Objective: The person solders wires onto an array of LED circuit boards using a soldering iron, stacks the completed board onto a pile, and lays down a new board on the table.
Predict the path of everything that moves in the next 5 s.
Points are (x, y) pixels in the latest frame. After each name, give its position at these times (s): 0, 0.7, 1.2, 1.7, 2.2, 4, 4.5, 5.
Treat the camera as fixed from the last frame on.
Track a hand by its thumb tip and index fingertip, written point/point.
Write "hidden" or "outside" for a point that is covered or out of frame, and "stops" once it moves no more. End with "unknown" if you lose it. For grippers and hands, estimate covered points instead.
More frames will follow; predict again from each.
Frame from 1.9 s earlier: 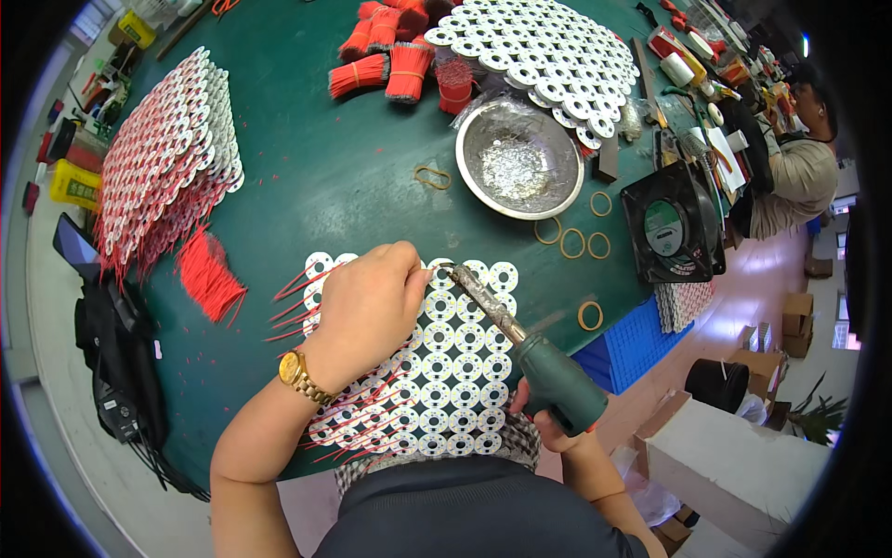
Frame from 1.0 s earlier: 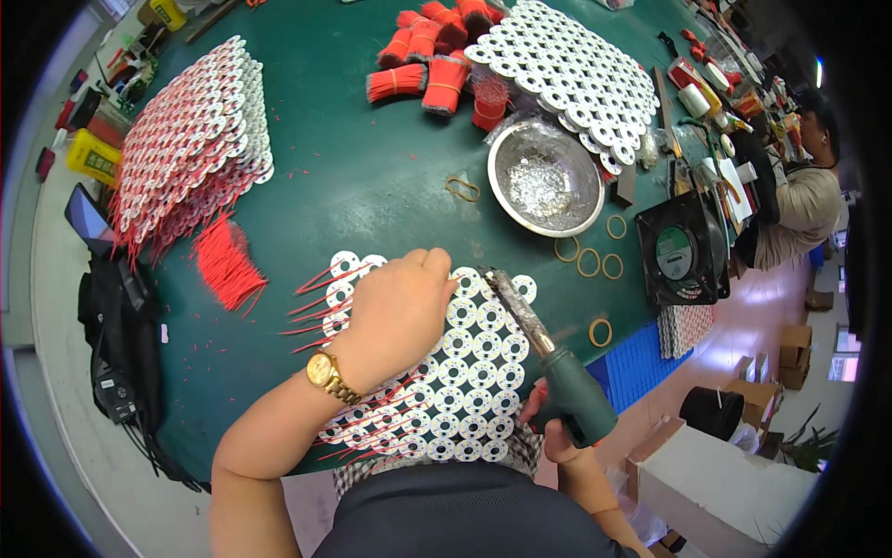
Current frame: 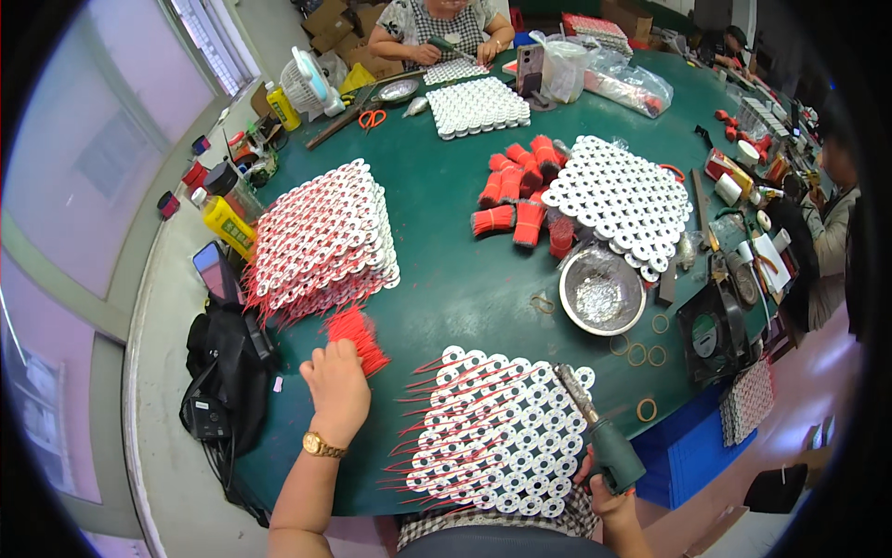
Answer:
green soldering iron gun: (604, 438) (609, 441) (603, 454) (591, 449) (606, 449) (599, 445) (620, 450) (596, 467)
small bunch of red wires: (343, 343) (520, 358) (526, 368) (528, 372) (529, 372) (535, 378) (530, 365) (525, 383)
left hand: (356, 362)/(352, 357) (516, 360)/(517, 363) (521, 370)/(514, 373) (522, 377)/(516, 378) (523, 377)/(517, 378) (516, 396)/(528, 387) (512, 371)/(511, 366) (514, 392)/(506, 392)
right hand: (595, 475)/(594, 444) (591, 485)/(587, 447) (580, 490)/(581, 483) (569, 492)/(578, 476) (577, 491)/(583, 478) (571, 486)/(578, 473) (602, 497)/(598, 452) (578, 510)/(580, 470)

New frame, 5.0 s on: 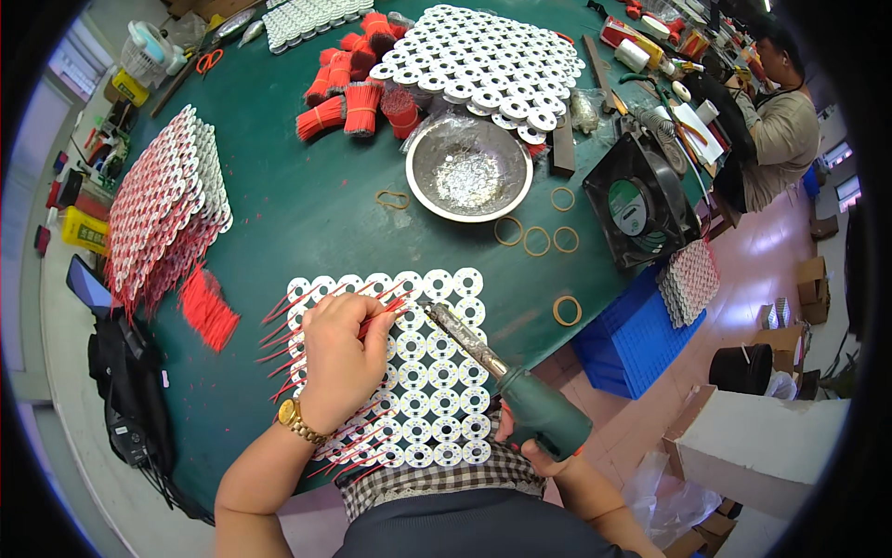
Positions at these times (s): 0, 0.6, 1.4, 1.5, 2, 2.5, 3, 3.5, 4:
green soldering iron gun: (523, 391) (509, 388) (524, 388) (524, 388) (523, 388) (522, 388) (520, 393) (537, 394) (542, 386)
small bunch of red wires: (390, 307) (388, 311) (392, 308) (393, 307) (395, 302) (396, 300) (397, 301) (401, 300) (352, 290)
left hand: (388, 319)/(378, 321) (387, 322)/(377, 327) (386, 318)/(380, 322) (386, 317)/(381, 321) (391, 315)/(382, 320) (394, 312)/(385, 317) (395, 310)/(387, 315) (401, 313)/(388, 316) (349, 301)/(332, 314)
right hand: (513, 450)/(505, 395) (497, 446)/(497, 414) (514, 451)/(509, 396) (511, 453)/(506, 399) (507, 442)/(503, 413) (506, 445)/(502, 416) (500, 451)/(500, 419) (509, 447)/(507, 420) (524, 455)/(520, 394)

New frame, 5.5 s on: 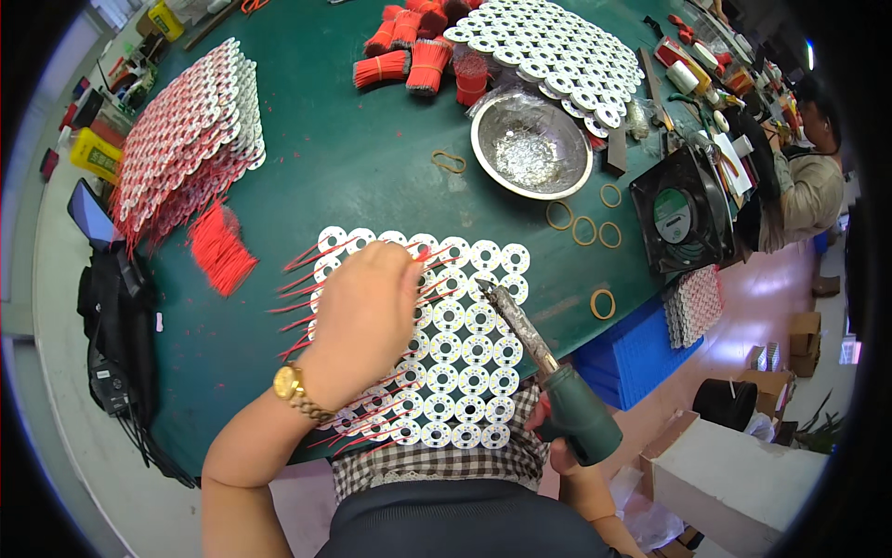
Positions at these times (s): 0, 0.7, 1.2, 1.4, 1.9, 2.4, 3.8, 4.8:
green soldering iron gun: (563, 389) (550, 401) (543, 401) (534, 397) (544, 405) (561, 402) (540, 411) (579, 371)
white LED circuit board array: (415, 340) (415, 340) (415, 340) (415, 340) (415, 340) (415, 340) (415, 340) (414, 322)
small bunch of red wires: (421, 257) (433, 305) (429, 299) (429, 298) (433, 299) (423, 299) (439, 324) (450, 288)
left hand: (417, 270)/(405, 269) (423, 310)/(414, 316) (422, 308)/(411, 314) (423, 312)/(414, 312) (424, 309)/(414, 313) (417, 311)/(410, 311) (433, 329)/(418, 333) (448, 321)/(433, 317)
right hand: (542, 454)/(543, 391) (531, 447)/(526, 414) (525, 466)/(525, 404) (514, 456)/(516, 425) (513, 461)/(519, 428) (533, 450)/(535, 421) (518, 463)/(521, 433) (597, 422)/(543, 391)

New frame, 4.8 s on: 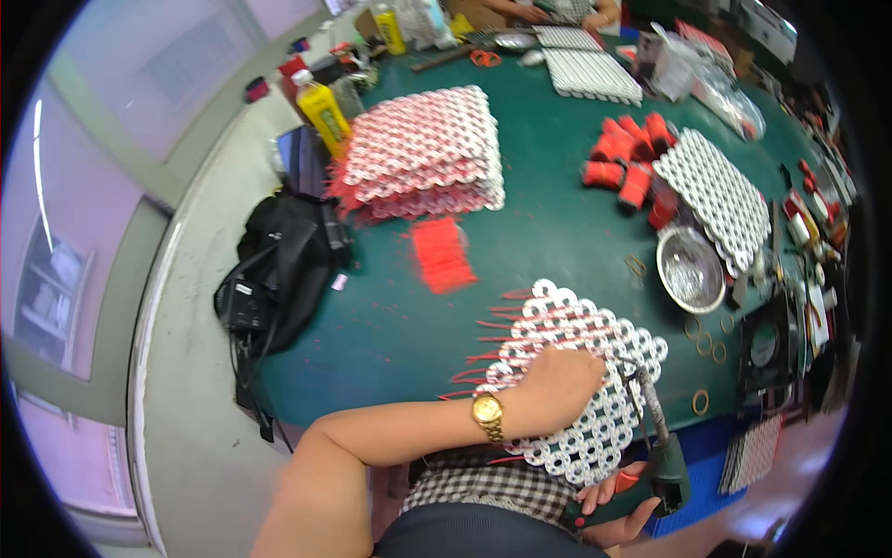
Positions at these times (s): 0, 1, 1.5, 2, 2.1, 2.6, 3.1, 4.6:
green soldering iron gun: (666, 455) (671, 450) (635, 462) (640, 462) (638, 462) (628, 463) (626, 464) (647, 459)
white LED circuit board array: (569, 377) (584, 355) (580, 357) (580, 357) (580, 357) (580, 357) (580, 357) (572, 358)
small bunch of red wires: (605, 360) (596, 359) (592, 357) (593, 349) (594, 350) (595, 353) (596, 354) (573, 326)
left hand: (594, 384)/(584, 378) (591, 363)/(583, 358) (589, 355)/(578, 354) (588, 351)/(580, 352) (589, 351)/(579, 352) (591, 353)/(580, 354) (591, 354)/(582, 354) (563, 328)/(558, 326)
right hand: (663, 500)/(633, 466) (624, 490)/(642, 444) (602, 489)/(603, 475) (607, 492)/(613, 466) (608, 491)/(611, 467) (596, 489)/(598, 479) (595, 490)/(594, 480) (609, 491)/(617, 456)

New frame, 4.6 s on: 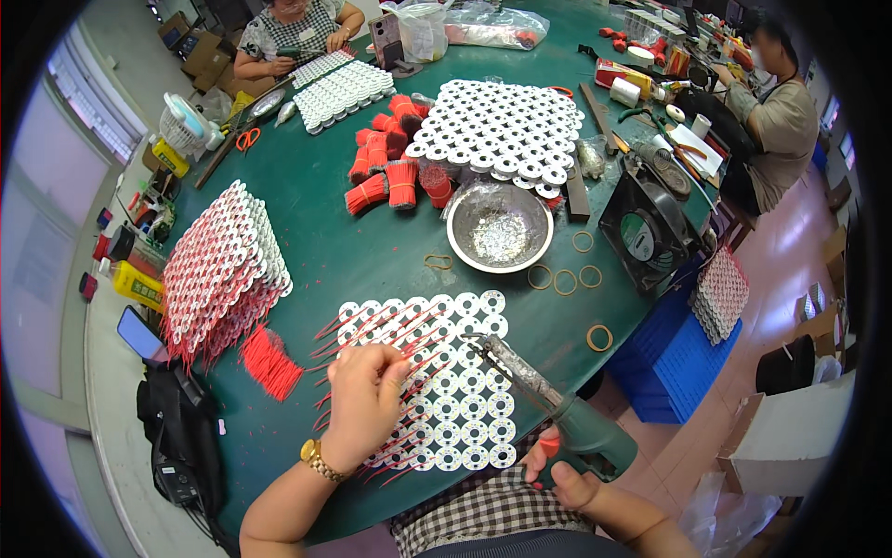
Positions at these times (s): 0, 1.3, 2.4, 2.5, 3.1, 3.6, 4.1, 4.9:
green soldering iron gun: (576, 418) (541, 449) (551, 444) (566, 447) (584, 442) (586, 448) (563, 448) (575, 456)
small bunch of red wires: (407, 356) (428, 381) (431, 376) (434, 375) (421, 371) (434, 379) stops
left hand: (399, 364)/(393, 365) (425, 390)/(420, 389) (427, 385)/(420, 385) (428, 384)/(421, 385) (419, 382)/(413, 381) (431, 390)/(424, 390) stops
right hand: (554, 469)/(541, 433) (528, 482)/(530, 472) (536, 486)/(534, 463) (541, 489)/(541, 465) (553, 480)/(552, 471) (556, 486)/(555, 473) (546, 492)/(544, 468) (546, 496)/(545, 477)

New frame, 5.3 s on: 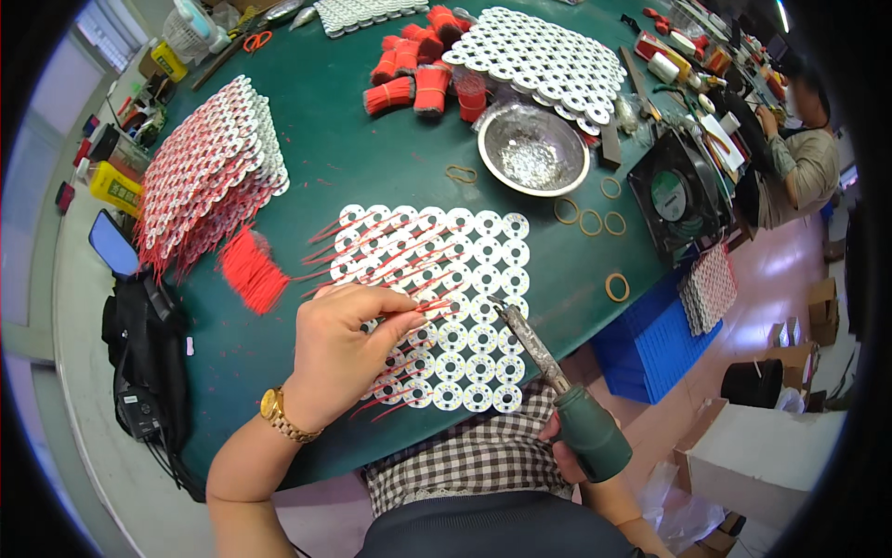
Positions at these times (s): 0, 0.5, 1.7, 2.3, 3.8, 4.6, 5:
green soldering iron gun: (578, 409) (560, 425) (574, 432) (556, 436) (558, 445) (584, 432) (576, 436)
small bunch of red wires: (422, 307) (427, 336) (437, 343) (442, 352) hidden hidden hidden
left hand: (409, 324)/(408, 312) (425, 342)/(412, 346) (435, 352)/(426, 355) (438, 359)/(429, 358) (424, 370)/(419, 374) (260, 294)/(247, 290) (271, 295)/(261, 290)
right hand: (541, 444)/(543, 430) (536, 455)/(536, 445) (542, 474)/(540, 459) (527, 477)/(533, 453) (533, 485)/(535, 463) (562, 461)/(560, 435) (541, 464)/(542, 450)

